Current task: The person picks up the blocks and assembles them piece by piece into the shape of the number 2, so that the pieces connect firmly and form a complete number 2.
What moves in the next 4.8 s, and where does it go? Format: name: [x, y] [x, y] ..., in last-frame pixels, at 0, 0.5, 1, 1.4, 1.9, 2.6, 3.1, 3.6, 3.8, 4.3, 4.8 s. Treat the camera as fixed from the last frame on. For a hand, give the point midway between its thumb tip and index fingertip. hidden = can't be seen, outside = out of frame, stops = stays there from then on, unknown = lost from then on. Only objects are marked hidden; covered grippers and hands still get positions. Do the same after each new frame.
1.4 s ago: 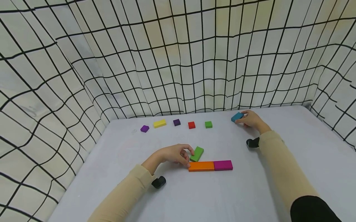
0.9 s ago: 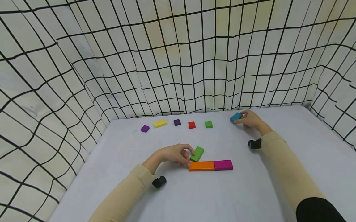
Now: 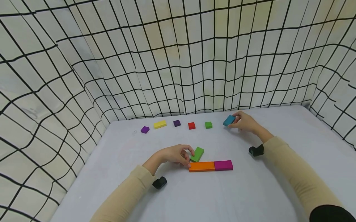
blue rectangular block: [229, 121] [224, 125] [220, 130] [216, 132] [213, 135] [209, 139] [206, 141] stops
right hand: [224, 121] [219, 126] [215, 130] [211, 132] [207, 135] [203, 139] [200, 141] stops

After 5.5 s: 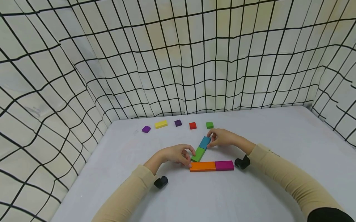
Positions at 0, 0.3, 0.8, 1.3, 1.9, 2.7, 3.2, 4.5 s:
right hand: [201, 142] [201, 142] [201, 142] [203, 137] [206, 126] [204, 124] [204, 125] [204, 130]

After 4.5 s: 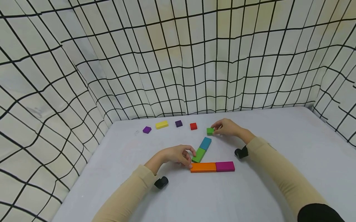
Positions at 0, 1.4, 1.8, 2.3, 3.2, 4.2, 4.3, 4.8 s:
left hand: [187, 161] [187, 161] [187, 161] [187, 161] [184, 156] [175, 129] [176, 129] [182, 126]
right hand: [205, 131] [203, 134] [203, 134] [204, 135] [205, 133] [206, 148] [205, 152] [204, 158]

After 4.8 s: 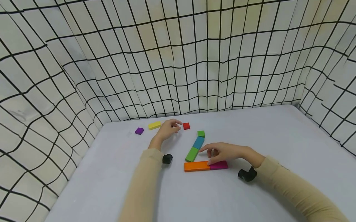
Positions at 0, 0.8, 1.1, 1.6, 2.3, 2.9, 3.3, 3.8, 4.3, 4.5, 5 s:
small red square block: [186, 126] [186, 126] [187, 126] [187, 126] [188, 124] [193, 125] [196, 125] [197, 127] stops
left hand: [174, 126] [175, 125] [177, 126] [178, 126] [180, 125] [184, 125] [186, 126] [187, 127] stops

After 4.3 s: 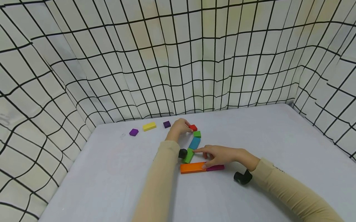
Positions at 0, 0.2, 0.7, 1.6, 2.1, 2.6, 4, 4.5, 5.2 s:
left hand: [184, 129] [184, 130] [183, 129] [184, 129] [185, 128] [186, 128] [186, 128] [185, 128] [174, 120]

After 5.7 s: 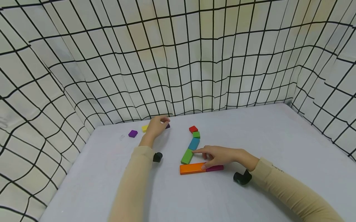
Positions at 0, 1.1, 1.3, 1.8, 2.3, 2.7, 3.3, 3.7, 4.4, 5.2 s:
small dark purple square block: [167, 126] [166, 125] [166, 126] [166, 125] [169, 126] [172, 125] [177, 125] [180, 125] [182, 124] [186, 125]
left hand: [162, 122] [158, 125] [158, 125] [158, 126] [160, 126] [163, 126] [168, 126] [171, 125] [174, 125] [177, 127]

